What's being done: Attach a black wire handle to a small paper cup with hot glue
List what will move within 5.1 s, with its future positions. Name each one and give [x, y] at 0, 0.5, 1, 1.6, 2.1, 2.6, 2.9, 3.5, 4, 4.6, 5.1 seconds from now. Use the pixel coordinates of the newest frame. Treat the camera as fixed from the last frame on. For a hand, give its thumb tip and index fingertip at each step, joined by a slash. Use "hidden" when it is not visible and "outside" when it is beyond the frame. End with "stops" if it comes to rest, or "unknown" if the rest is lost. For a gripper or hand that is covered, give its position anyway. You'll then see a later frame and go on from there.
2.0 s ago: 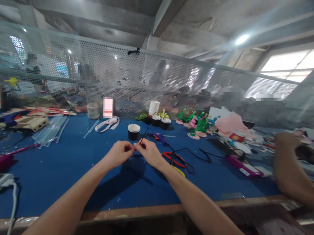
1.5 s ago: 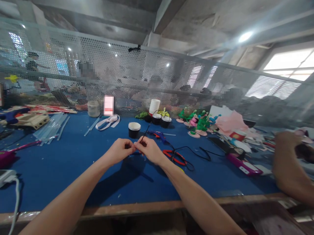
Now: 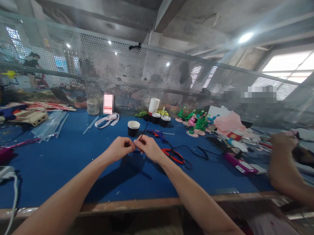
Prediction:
thin black wrapped wire: [142, 136] [142, 135] [141, 134] [141, 136] [141, 136] [141, 137] [139, 136] [140, 136] [141, 135] [140, 136] [133, 129]
right hand: [134, 141]/[137, 144] [135, 139]/[138, 145] [133, 140]/[136, 144] [133, 141]/[135, 144] [133, 140]/[137, 145] [133, 140]/[137, 146] [132, 141]/[134, 145] [133, 140]/[137, 146] [133, 141]/[136, 144] [133, 140]/[137, 146] [142, 131]/[143, 129]

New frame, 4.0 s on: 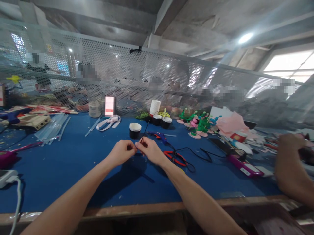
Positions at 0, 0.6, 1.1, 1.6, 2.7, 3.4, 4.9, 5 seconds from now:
thin black wrapped wire: [143, 137] [142, 138] [135, 131] [144, 137] [144, 138] [144, 138] [141, 137] [141, 136]
right hand: [135, 143]/[138, 147] [135, 143]/[139, 148] [144, 134]/[145, 132] [135, 143]/[138, 146] [135, 145]/[138, 147] [136, 142]/[139, 147] [134, 143]/[137, 147] [135, 142]/[136, 146]

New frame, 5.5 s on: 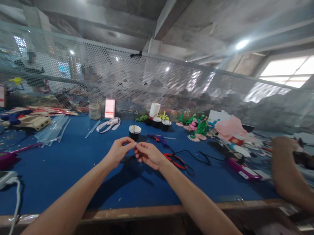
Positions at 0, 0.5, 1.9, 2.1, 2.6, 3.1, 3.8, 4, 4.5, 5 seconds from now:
thin black wrapped wire: [134, 131] [130, 129] [122, 128] [120, 128] [117, 126] stops
blue hot glue gun: [160, 138] [160, 138] hidden [161, 125] [150, 139] [149, 141] stops
left hand: [137, 143]/[135, 145] [136, 141]/[136, 146] [132, 137]/[129, 140] [131, 136]/[128, 139] [128, 135]/[124, 139] [128, 135]/[125, 139] [127, 134]/[125, 138] stops

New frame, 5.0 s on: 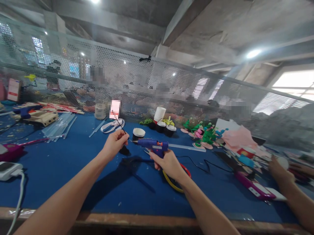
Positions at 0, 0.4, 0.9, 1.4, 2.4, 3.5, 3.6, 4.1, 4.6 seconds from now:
thin black wrapped wire: [122, 127] [122, 127] [122, 128] [122, 128] [132, 132] [149, 143] [152, 139] stops
blue hot glue gun: [155, 146] [155, 146] [155, 146] [157, 144] [161, 142] [169, 143] stops
left hand: [131, 135]/[128, 139] [131, 135]/[128, 139] [131, 134]/[128, 138] [131, 134]/[128, 138] [138, 141]/[136, 145] [148, 160]/[144, 162] [147, 158]/[143, 160] [144, 154]/[141, 156] [144, 153]/[140, 157]
right hand: [150, 152]/[152, 159] [150, 152]/[152, 160] [150, 153]/[152, 160] [151, 151]/[151, 157] [159, 141]/[159, 142] [144, 157]/[142, 156] [144, 154]/[143, 154] [143, 149]/[145, 152] [141, 150]/[143, 151]

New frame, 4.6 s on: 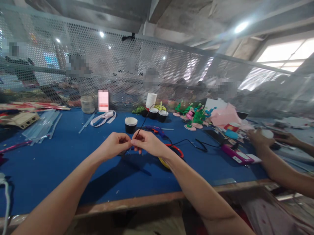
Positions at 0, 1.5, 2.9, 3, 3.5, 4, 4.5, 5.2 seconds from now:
thin black wrapped wire: [141, 127] [146, 126] [146, 128] [147, 128] [152, 126] [148, 126] [151, 126] [152, 126]
left hand: [134, 143]/[131, 148] [136, 135]/[133, 140] [129, 136]/[129, 138] [129, 136]/[129, 139] [133, 137]/[131, 140] [129, 136]/[129, 138] [132, 138]/[132, 141] [131, 137]/[131, 140]
right hand: [131, 140]/[134, 141] [138, 127]/[140, 130] [135, 133]/[139, 134] [135, 133]/[138, 134] [139, 127]/[141, 129] [135, 132]/[139, 133] [139, 127]/[141, 129] [138, 128]/[140, 131]

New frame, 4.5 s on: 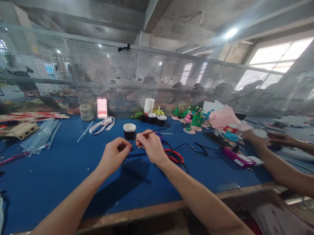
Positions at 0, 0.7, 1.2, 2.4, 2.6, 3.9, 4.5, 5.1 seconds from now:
thin black wrapped wire: [149, 133] [150, 133] [148, 133] [147, 134] [146, 133] [145, 135] [152, 143] [151, 154]
right hand: [137, 134]/[140, 136] [136, 136]/[139, 138] [137, 135]/[141, 137] [136, 134]/[139, 138] [137, 137]/[140, 140] [137, 138]/[140, 140] [137, 140]/[137, 142] [134, 145]/[134, 147]

